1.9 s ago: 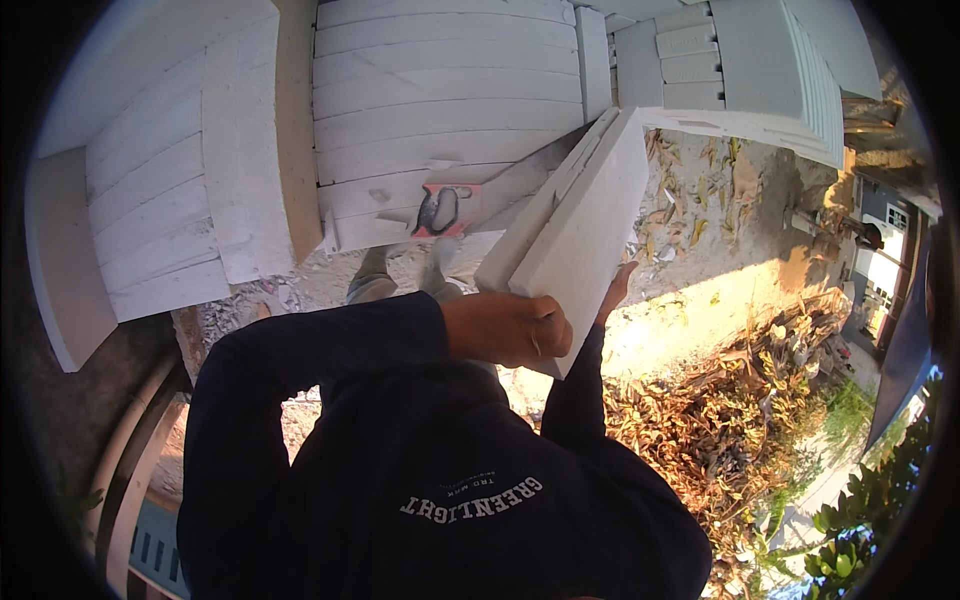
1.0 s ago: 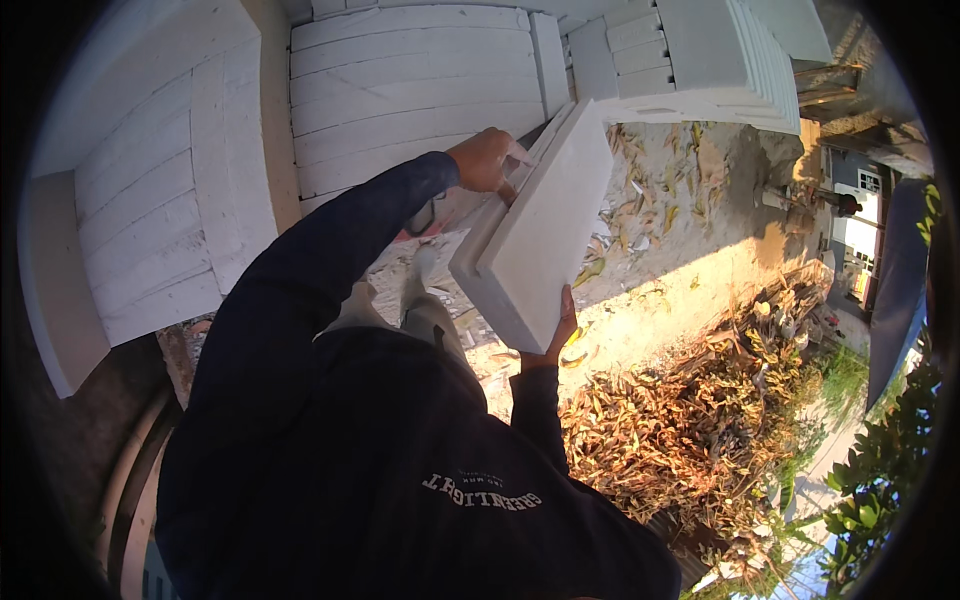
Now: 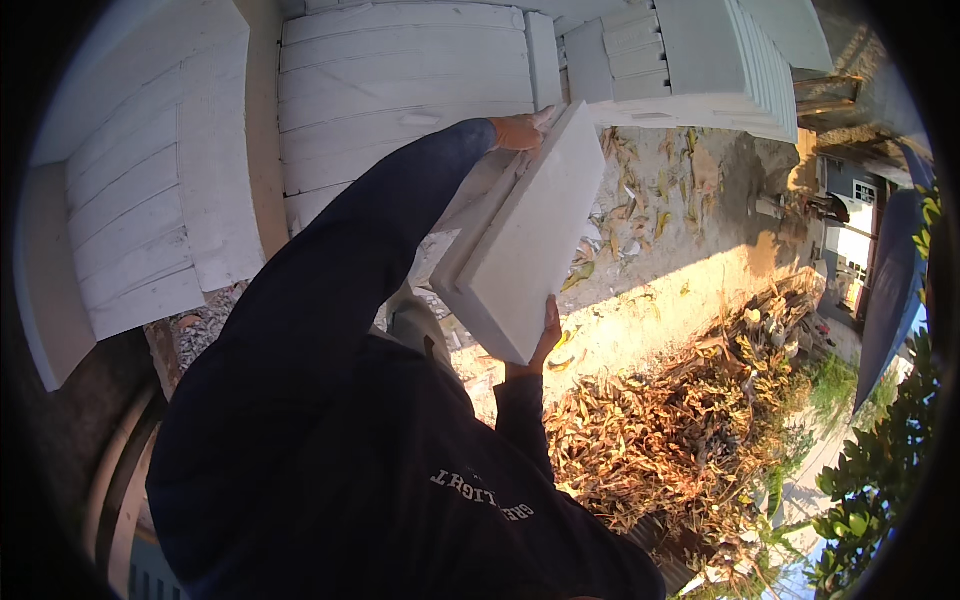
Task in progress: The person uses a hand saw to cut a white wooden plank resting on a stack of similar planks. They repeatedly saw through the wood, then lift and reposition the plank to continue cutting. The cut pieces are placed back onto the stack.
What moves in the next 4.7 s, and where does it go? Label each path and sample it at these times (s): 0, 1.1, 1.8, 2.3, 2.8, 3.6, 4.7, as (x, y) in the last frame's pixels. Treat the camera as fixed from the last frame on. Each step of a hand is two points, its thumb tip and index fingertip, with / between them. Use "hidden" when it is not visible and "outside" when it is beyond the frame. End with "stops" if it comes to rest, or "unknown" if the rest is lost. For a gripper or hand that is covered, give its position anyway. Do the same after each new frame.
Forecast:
white grooved plank: (528, 232) (525, 229) (525, 231) (526, 233) (511, 231) (364, 140) (459, 149)
hand saw with red handle: (471, 192) (471, 192) (471, 192) (471, 192) (471, 192) (480, 188) (562, 229)
left hand: (526, 148)/(545, 105) (527, 153)/(545, 105) (499, 180)/(516, 138) (514, 173)/(512, 144) (544, 186)/(513, 173) (383, 89)/(351, 83) (476, 147)/(444, 106)
right hand: (552, 295)/(534, 280) (549, 298)/(529, 285) (552, 300)/(531, 288) (551, 300)/(531, 288) (531, 306)/(511, 292) (371, 226)/(387, 215) (496, 274)/(490, 282)

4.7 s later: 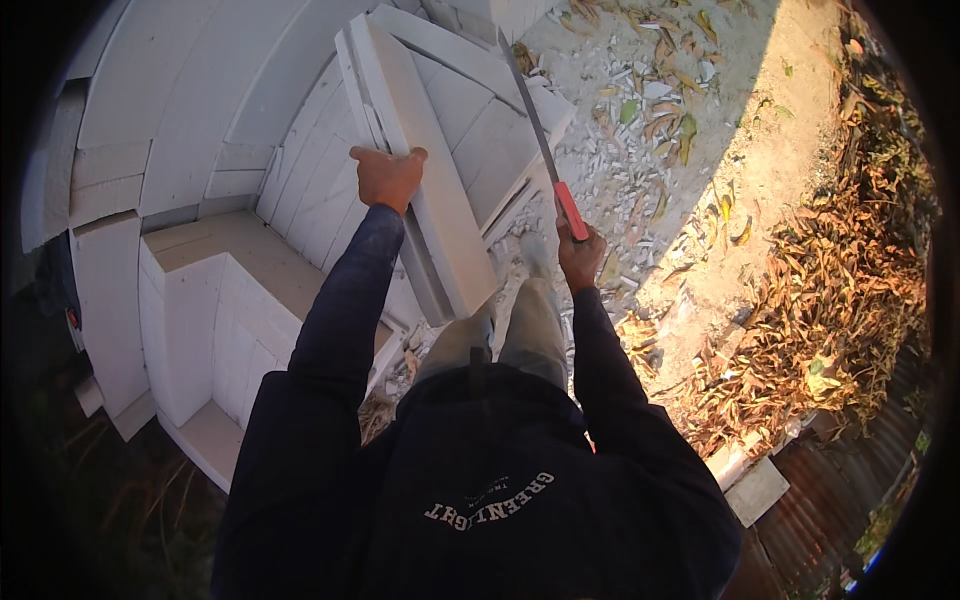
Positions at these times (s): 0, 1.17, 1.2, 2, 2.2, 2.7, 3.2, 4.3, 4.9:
white grooved plank: (415, 168) (434, 166) (431, 164) (437, 157) (441, 161) (449, 157) (436, 152) (437, 151) (441, 146)
hand saw with red handle: (543, 142) (376, 415) (375, 418) (436, 427) (428, 437) (419, 450) (379, 461) (381, 407) (529, 438)
left hand: (421, 154)/(372, 155) (431, 186)/(426, 173) (430, 185)/(425, 172) (430, 177)/(433, 178) (430, 177)/(439, 179) (437, 177)/(445, 177) (433, 173)/(436, 166) (433, 175)/(434, 172) (427, 120)/(395, 100)
right hand: (563, 221)/(567, 232) (517, 404)/(522, 377) (514, 405)/(520, 376) (510, 398)/(520, 364) (505, 405)/(514, 368) (512, 406)/(518, 373) (497, 397)/(506, 384) (478, 352)/(489, 347) (583, 394)/(585, 391)

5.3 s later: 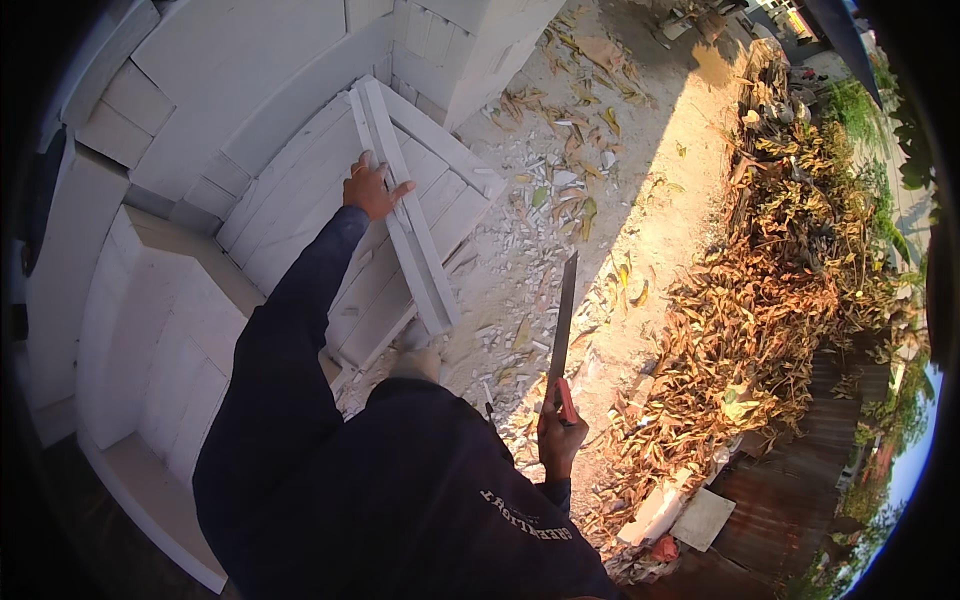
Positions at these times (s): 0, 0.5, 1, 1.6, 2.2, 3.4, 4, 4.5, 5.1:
hand saw with red handle: (561, 345) (501, 218) (469, 205) (496, 241) (522, 259) (422, 215) (419, 222) (423, 226) (468, 187)
left hand: (411, 188)/(381, 160) (424, 230)/(386, 179) (420, 248)/(400, 210) (464, 276)/(441, 233) (508, 264)/(478, 239) (417, 273)/(412, 262) (418, 269)/(417, 277) (420, 271)/(417, 277) (397, 245)/(387, 235)
right hand: (547, 401)/(553, 390) (514, 286)/(520, 267) (482, 257)/(491, 234) (509, 303)/(520, 284) (523, 327)/(539, 307) (462, 301)/(459, 280) (454, 301)/(456, 306) (459, 295)/(465, 303) (497, 278)/(503, 294)

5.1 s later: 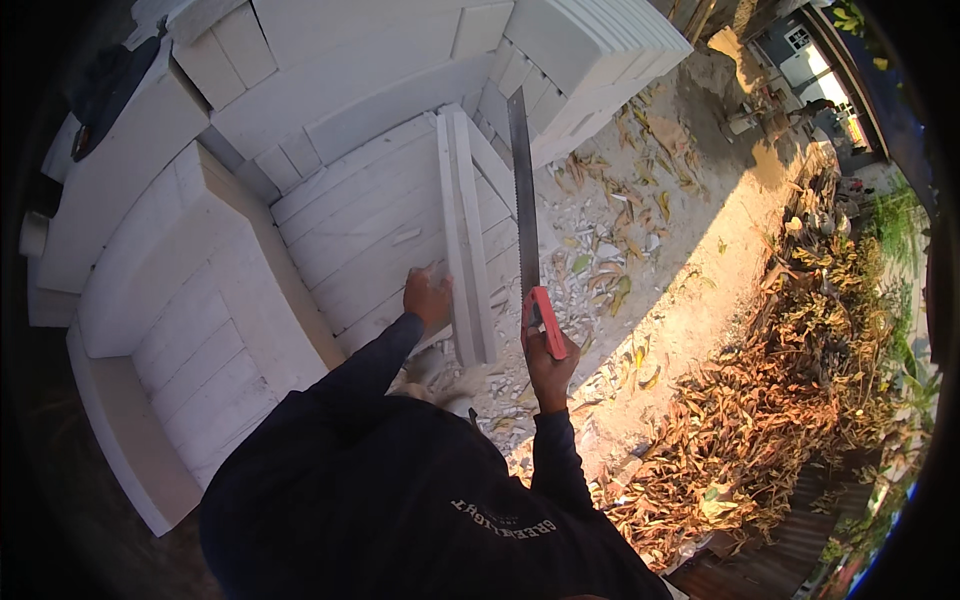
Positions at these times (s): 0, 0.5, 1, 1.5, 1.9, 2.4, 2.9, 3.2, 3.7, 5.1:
white grooved plank: (463, 240) (463, 240) (463, 240) (463, 238) (453, 243) (445, 274) (546, 332) (645, 407) (625, 491) (758, 274)
hand saw with red handle: (528, 240) (563, 307) (545, 275) (504, 241) (498, 249) stops
left hand: (444, 275)/(436, 262) (439, 168)/(436, 161) (422, 184)/(399, 172) (481, 237)/(429, 213) (462, 237)/(425, 225) (438, 256)/(411, 244) (546, 347)/(525, 316) (609, 393)/(613, 368) (502, 372)/(497, 338) (708, 251)/(715, 268)
right hand: (533, 331)/(534, 346) (545, 382)/(548, 380) (540, 329)/(551, 311) (491, 308)/(504, 281) (518, 360)/(528, 349) (518, 375)/(529, 363) (556, 349)/(536, 341) (651, 429)/(641, 410) (612, 496)/(636, 496) (765, 307)/(793, 304)

